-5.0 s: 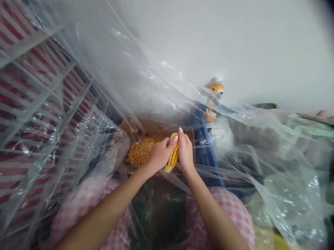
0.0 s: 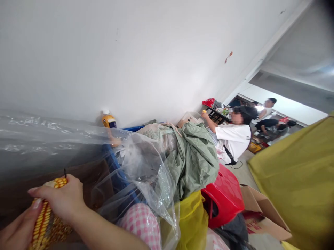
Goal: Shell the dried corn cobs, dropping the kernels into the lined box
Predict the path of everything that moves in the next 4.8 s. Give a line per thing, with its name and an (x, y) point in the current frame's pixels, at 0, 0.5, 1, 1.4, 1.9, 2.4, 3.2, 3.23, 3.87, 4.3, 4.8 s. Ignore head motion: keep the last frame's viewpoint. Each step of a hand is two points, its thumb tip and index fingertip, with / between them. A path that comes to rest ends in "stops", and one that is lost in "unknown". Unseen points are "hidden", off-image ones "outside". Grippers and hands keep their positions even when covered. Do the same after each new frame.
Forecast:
dried yellow corn cob: hidden (48, 215) (36, 226) (32, 232) (39, 229) (28, 241) (41, 223) (42, 222) (34, 231) (37, 236) (31, 240)
small green-handled screwdriver: hidden (70, 175) hidden hidden hidden hidden (59, 209) (60, 209) (55, 218) hidden hidden

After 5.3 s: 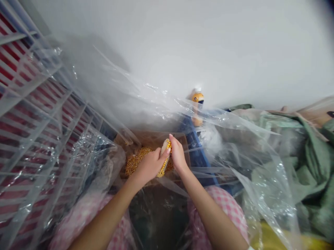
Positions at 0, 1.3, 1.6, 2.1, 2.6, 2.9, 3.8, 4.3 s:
dried yellow corn cob: (164, 158) (168, 152) (167, 150) (170, 153) (168, 155) (170, 155) (170, 156) (168, 150)
left hand: (167, 149)/(165, 157) (168, 149)/(169, 157) (163, 143)/(167, 148) (167, 149)/(167, 158) (166, 149)/(170, 150) (169, 156)/(172, 153) (168, 151)/(167, 157) (168, 151)/(164, 150)
right hand: (171, 137)/(170, 146) (179, 134)/(176, 141) (181, 133)/(177, 141) (184, 136)/(180, 143) (185, 136)/(180, 144) (187, 137)/(182, 146) (175, 139)/(176, 145) unknown

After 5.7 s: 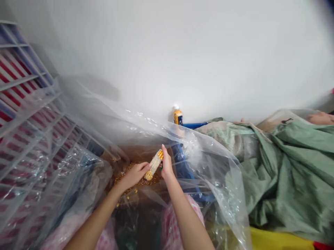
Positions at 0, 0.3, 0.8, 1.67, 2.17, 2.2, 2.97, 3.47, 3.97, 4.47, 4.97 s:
dried yellow corn cob: (154, 165) (150, 163) (146, 169) (146, 167) (148, 165) (148, 165) (147, 181) (153, 172) (149, 169) (146, 167) (145, 167)
left hand: (150, 164)/(151, 171) (145, 159)/(149, 163) (147, 159)/(150, 165) (141, 155)/(147, 154) (102, 112)/(123, 103) (102, 111)/(123, 102) (121, 130)/(136, 125) (115, 137)/(125, 131) (136, 155)/(140, 155) (147, 164)/(147, 160) (142, 161)/(145, 157)
right hand: (162, 146)/(158, 155) (158, 145)/(155, 153) (152, 148)/(149, 158) (155, 148)/(153, 158) unknown

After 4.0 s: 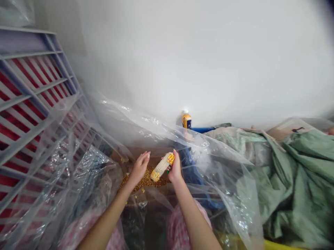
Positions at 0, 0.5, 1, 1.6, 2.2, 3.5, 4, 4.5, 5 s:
dried yellow corn cob: (161, 171) (158, 168) (157, 169) (156, 173) (156, 174) (156, 177) (156, 177) (156, 178) (156, 175)
left hand: (148, 156)/(151, 156) (159, 166)/(158, 162) (154, 163)/(157, 159) (157, 164)/(156, 163) (157, 164)/(155, 165) (154, 164)/(159, 166) (156, 165)/(160, 166) (156, 165)/(160, 171) (152, 164)/(156, 168)

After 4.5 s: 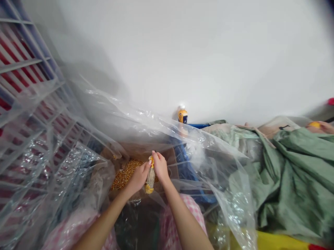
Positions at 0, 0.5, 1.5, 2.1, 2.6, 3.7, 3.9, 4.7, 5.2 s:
left hand: (151, 162)/(155, 168) (146, 160)/(150, 165) (147, 158)/(151, 158) (150, 160)/(155, 158) (150, 159)/(154, 159) (147, 162)/(152, 158) (145, 161)/(147, 153) (148, 159)/(150, 157) (143, 160)/(146, 155)
right hand: (154, 151)/(155, 160) (157, 151)/(155, 159) (154, 151)/(152, 160) (153, 151)/(153, 161) (152, 152)/(152, 162) (155, 151)/(152, 159) (154, 151)/(150, 160) (151, 152)/(147, 159) (156, 150)/(152, 159)

